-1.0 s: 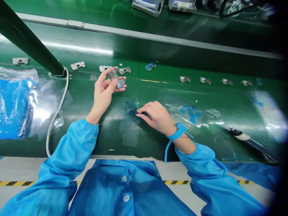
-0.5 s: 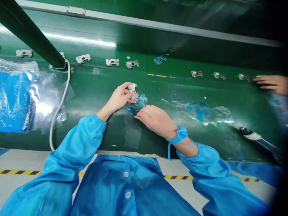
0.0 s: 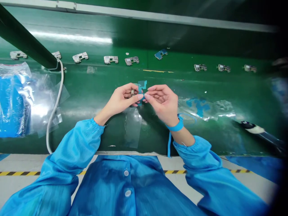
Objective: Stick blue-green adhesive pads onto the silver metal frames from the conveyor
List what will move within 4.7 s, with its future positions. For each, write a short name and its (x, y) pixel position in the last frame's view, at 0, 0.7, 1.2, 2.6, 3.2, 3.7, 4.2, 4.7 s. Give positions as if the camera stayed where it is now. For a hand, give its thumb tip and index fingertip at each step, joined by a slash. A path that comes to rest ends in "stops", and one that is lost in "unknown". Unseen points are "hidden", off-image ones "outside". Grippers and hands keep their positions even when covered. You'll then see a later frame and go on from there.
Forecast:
silver metal frame: (134, 93) (137, 93) (140, 97) stops
blue-green adhesive pad: (141, 93) (151, 89) (140, 97) stops
left hand: (145, 95)/(138, 94) (142, 96)/(141, 83) (138, 85)/(145, 89) (142, 87)/(147, 90) stops
right hand: (143, 96)/(149, 90) (152, 95)/(154, 98) (142, 104)/(144, 106) stops

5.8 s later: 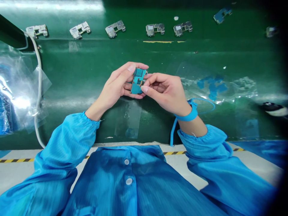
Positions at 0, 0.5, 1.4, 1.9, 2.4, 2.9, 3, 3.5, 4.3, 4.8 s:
silver metal frame: (139, 81) (139, 81) (139, 81) (139, 81) (138, 81) (138, 83) (138, 83) (140, 79) (132, 71) hidden
silver metal frame: (80, 30) (80, 30) (80, 30) (80, 30) (80, 30) (80, 30) (80, 30) (80, 30) (80, 30) (125, 31)
blue-green adhesive pad: (139, 81) (139, 81) (139, 81) (139, 80) (138, 81) (138, 83) (138, 83) (140, 79) (132, 71) hidden
left hand: (137, 62)/(147, 68) (142, 80)/(148, 68) (143, 81)/(147, 69) (146, 78)/(146, 69) (147, 76)/(144, 70) (143, 77)/(144, 72) (142, 79)/(144, 70) (146, 87)/(145, 65) (136, 66)/(133, 53) (111, 58)/(111, 47)
right hand: (139, 91)/(145, 91) (138, 94)/(145, 91) (139, 92)/(145, 91) (138, 91)/(145, 91) (152, 75)/(151, 74) (146, 80)/(145, 82) (145, 81)/(145, 82) (149, 78)/(145, 80) (130, 84)/(134, 87) (125, 37)/(126, 26)

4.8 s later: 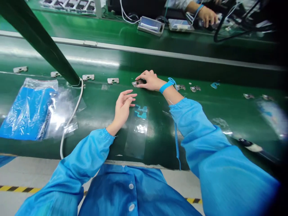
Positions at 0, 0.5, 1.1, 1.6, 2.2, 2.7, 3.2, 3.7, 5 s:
silver metal frame: (137, 83) (135, 82) (131, 100) (135, 97) (135, 101) (150, 114) (147, 105) (145, 107) (150, 114)
blue-green adhesive pad: (141, 115) (141, 115) (141, 115) (141, 110) (144, 118) (151, 113) (156, 107) (150, 113) (149, 114)
left hand: (131, 98)/(131, 92) (139, 100)/(130, 87) (131, 96)/(133, 92) (136, 92)/(132, 94) (140, 104)/(138, 99) (148, 120)/(148, 120) (151, 111)/(145, 103) (149, 114)/(145, 105) (144, 102)/(152, 106)
right hand: (136, 85)/(137, 80) (135, 81)/(137, 79) (143, 117)/(141, 109) (145, 114)/(144, 116) (146, 122)/(149, 123) (148, 113)/(148, 115) (155, 110)/(155, 108) (152, 114)/(152, 117) (148, 119)/(150, 120)

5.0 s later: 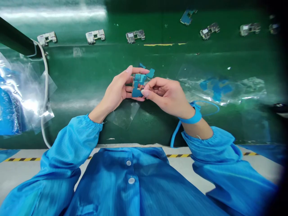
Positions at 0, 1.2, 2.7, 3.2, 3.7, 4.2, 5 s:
left hand: (133, 66)/(147, 72) (139, 62)/(150, 75) (139, 62)/(150, 75) (139, 63)/(149, 74) (137, 65)/(148, 74) (143, 82)/(148, 71) (148, 78)/(146, 66)

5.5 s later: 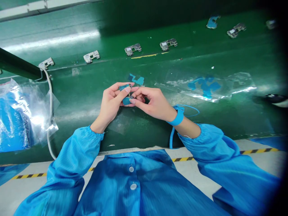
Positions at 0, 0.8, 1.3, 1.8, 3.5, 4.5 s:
silver metal frame: (126, 95) (114, 44) (126, 41) (148, 34) stops
silver metal frame: (91, 57) (91, 57) (90, 46) (80, 79) hidden (117, 89)
blue-green adhesive pad: (126, 95) (114, 44) (126, 41) (148, 34) stops
blue-green adhesive pad: (137, 80) (137, 80) (137, 80) hidden (152, 68) (133, 83)
left hand: (131, 87)/(133, 85) (106, 73)/(103, 66) (91, 74)/(87, 68) (89, 70)/(101, 58) unknown
right hand: (130, 101)/(136, 103) (116, 49)/(123, 52) (93, 55)/(94, 49) (108, 81)/(110, 79) (146, 77)/(148, 79) (139, 87)/(141, 91)

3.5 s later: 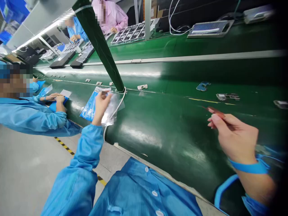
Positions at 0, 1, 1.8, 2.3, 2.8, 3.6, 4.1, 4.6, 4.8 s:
silver metal frame: hidden (178, 115) (184, 115) (185, 118) stops
blue-green adhesive pad: (216, 112) (190, 116) (188, 119) (187, 120) stops
right hand: (206, 116)/(207, 119) (195, 121)/(195, 125) (189, 124)/(191, 128) (189, 125)/(190, 128) (187, 124)/(190, 129) stops

